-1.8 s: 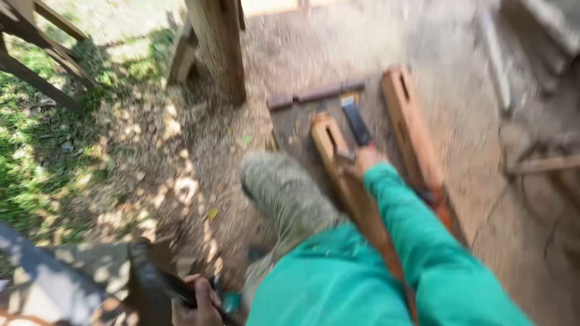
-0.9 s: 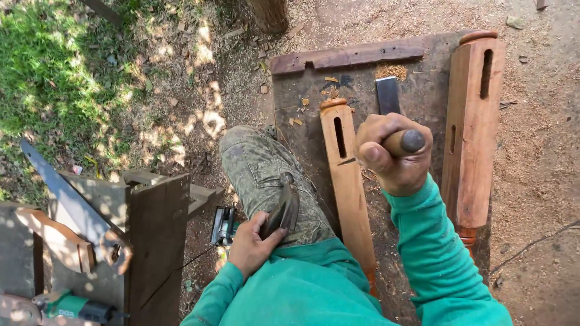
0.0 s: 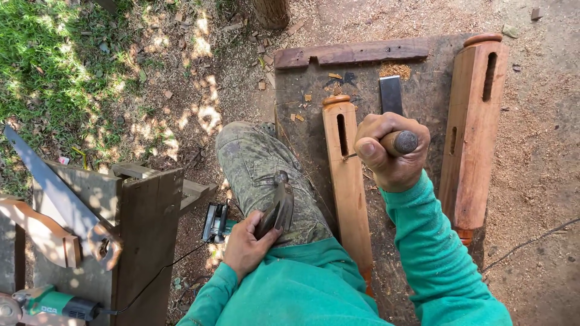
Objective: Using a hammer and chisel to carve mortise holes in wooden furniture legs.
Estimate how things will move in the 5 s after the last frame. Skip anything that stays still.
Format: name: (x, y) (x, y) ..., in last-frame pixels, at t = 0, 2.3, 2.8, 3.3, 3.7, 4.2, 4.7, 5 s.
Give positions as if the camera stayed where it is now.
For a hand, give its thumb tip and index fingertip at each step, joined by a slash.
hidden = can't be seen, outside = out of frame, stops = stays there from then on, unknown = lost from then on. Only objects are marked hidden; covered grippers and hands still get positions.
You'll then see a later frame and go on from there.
claw hammer: (274, 216) (425, 243) (338, 231) (394, 229) (266, 178) (266, 186) stops
narrow chisel with brown wooden handle: (385, 147) (377, 161) (367, 169) (375, 165) (347, 105) (367, 159) (417, 160) (410, 161)
left hand: (278, 234)/(274, 226) (376, 258)/(412, 237) (348, 243)/(373, 205) (359, 254)/(388, 216) (271, 206)/(260, 164) (267, 198)/(263, 173) (266, 204)/(262, 178) (265, 205)/(262, 178)
right hand: (358, 145)/(368, 150) (356, 155)/(367, 164) (373, 148)/(382, 151) (351, 156)/(360, 166) (325, 100)/(336, 112) (335, 155)/(347, 173) (430, 168)/(424, 182) (416, 165)/(416, 178)

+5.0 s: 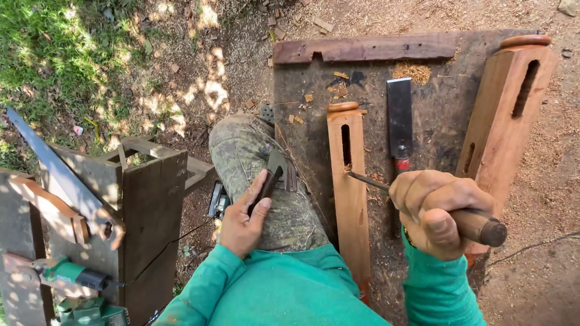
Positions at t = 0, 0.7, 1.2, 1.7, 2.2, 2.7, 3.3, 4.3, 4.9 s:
claw hammer: (270, 183) (269, 184) (269, 182) (269, 182) (269, 182) (270, 182) (344, 218) (310, 210) (314, 216)
narrow chisel with brown wooden handle: (426, 205) (432, 201) (433, 197) (436, 198) (435, 197) (428, 201) (468, 191) (426, 210) (439, 201)
left hand: (268, 204)/(265, 175) (268, 204)/(264, 175) (267, 204)/(264, 175) (268, 203)/(264, 175) (267, 203)/(263, 175) (268, 203)/(264, 174) (322, 247)/(339, 205) (298, 239)/(305, 198) (299, 246)/(308, 206)
right hand: (432, 218)/(432, 223) (453, 212)/(445, 214) (462, 209)/(449, 212) (463, 209)/(451, 213) (469, 212)/(453, 214) (444, 211)/(440, 213) (484, 178)/(478, 187) (410, 200)/(416, 203) (452, 200)/(450, 201)

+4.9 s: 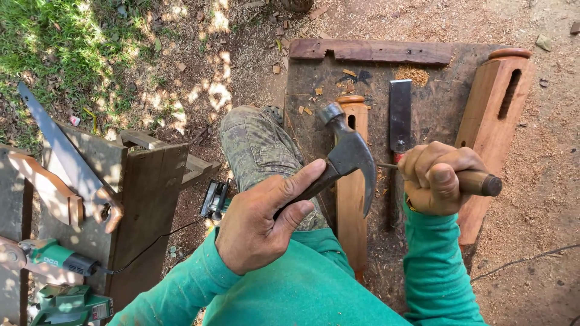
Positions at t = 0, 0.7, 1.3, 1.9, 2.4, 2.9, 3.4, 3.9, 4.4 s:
claw hammer: (322, 179) (382, 203) (354, 209) (336, 205) (314, 171) (264, 182) (274, 183) (331, 220) (380, 241)
narrow chisel with brown wooden handle: (430, 175) (402, 169) (385, 178) (377, 167) (399, 111) (409, 167) (398, 174) (379, 182) (383, 178)
left hand: (305, 209)/(318, 168) (352, 236)/(398, 205) (362, 236)/(408, 205) (344, 230)/(378, 199) (302, 201)/(313, 152) (260, 205)/(259, 173) (268, 208)/(270, 173) (341, 244)/(382, 226) (361, 262)/(399, 240)
right hand: (442, 171)/(439, 177) (423, 192)/(429, 174) (371, 166)/(379, 175) (360, 156)/(368, 163) (379, 96)/(388, 104) (411, 171)/(412, 177) (391, 176)/(396, 180) (368, 173)/(380, 184) (369, 169)/(375, 181)

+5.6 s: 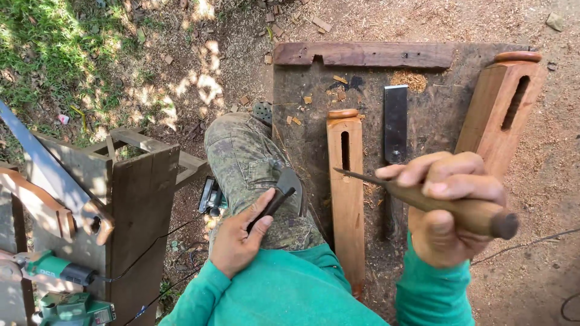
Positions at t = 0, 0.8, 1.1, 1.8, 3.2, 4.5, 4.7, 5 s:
claw hammer: (275, 202) (273, 197) (273, 197) (273, 196) (253, 223) (272, 220) (272, 218) (285, 230)
narrow chisel with brown wooden handle: (421, 197) (405, 182) (400, 180) (387, 179) (417, 167) (413, 214) (406, 216) (385, 218)
left hand: (267, 222)/(271, 192) (269, 212)/(272, 184) (268, 210)/(271, 182) (269, 208)/(271, 179) (251, 253)/(246, 208) (267, 246)/(267, 207) (267, 245)/(267, 206) (280, 263)/(279, 217)
right hand: (438, 219)/(442, 189) (401, 184)/(399, 182) (394, 183)/(394, 182) (364, 183)/(374, 183) (412, 149)/(421, 146) (420, 234)/(414, 222) (403, 229)/(401, 221) (366, 223)/(373, 220)

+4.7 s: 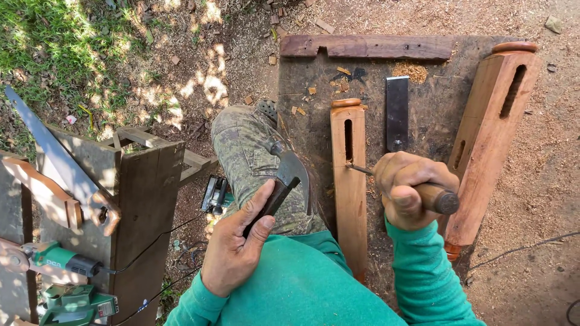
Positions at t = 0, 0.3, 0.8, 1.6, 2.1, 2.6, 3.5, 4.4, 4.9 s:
claw hammer: (277, 197) (291, 201) (388, 292) (290, 211) (273, 205) (333, 250) (246, 211) (258, 207) (259, 206)
narrow chisel with brown wooden handle: (406, 187) (386, 191) (375, 187) (370, 115) (392, 184) (381, 179) (381, 162) (374, 162) (365, 165)
left hand: (272, 222)/(272, 185) (285, 233)/(285, 188) (339, 302)/(375, 271) (282, 240)/(285, 195) (267, 234)/(266, 194) (319, 273)/(330, 249) (247, 242)/(241, 203) (256, 235)/(253, 199) (257, 236)/(252, 198)
right hand: (403, 195)/(401, 194) (368, 195)/(375, 195) (354, 180)/(361, 189) (351, 101)/(367, 121) (388, 184)/(393, 182) (385, 171)/(390, 168) (346, 172)/(363, 168) (341, 188)/(370, 179) (334, 193)/(363, 180)

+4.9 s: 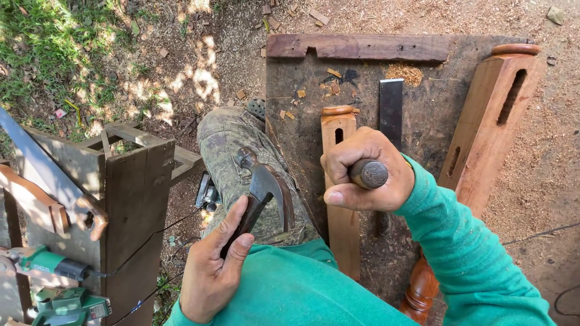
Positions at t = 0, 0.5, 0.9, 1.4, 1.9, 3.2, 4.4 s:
claw hammer: (252, 210) (251, 209) (315, 235) (351, 265) (331, 250) (209, 201) (193, 202)
narrow chisel with brown wooden handle: (362, 172) (359, 173) (348, 170) (372, 194) (359, 202) (296, 210) (291, 201)
left hand: (250, 241)/(245, 202) (249, 239)/(243, 199) (299, 267)/(303, 218) (334, 290)/(351, 254) (322, 275)/(343, 241) (209, 233)/(199, 194) (194, 233)/(180, 194)
right hand: (329, 202)/(361, 188) (329, 203)/(358, 190) (350, 194)/(342, 184) (340, 214)/(353, 202) (337, 226)/(354, 217) (240, 212)/(268, 219) (243, 189)/(272, 207)

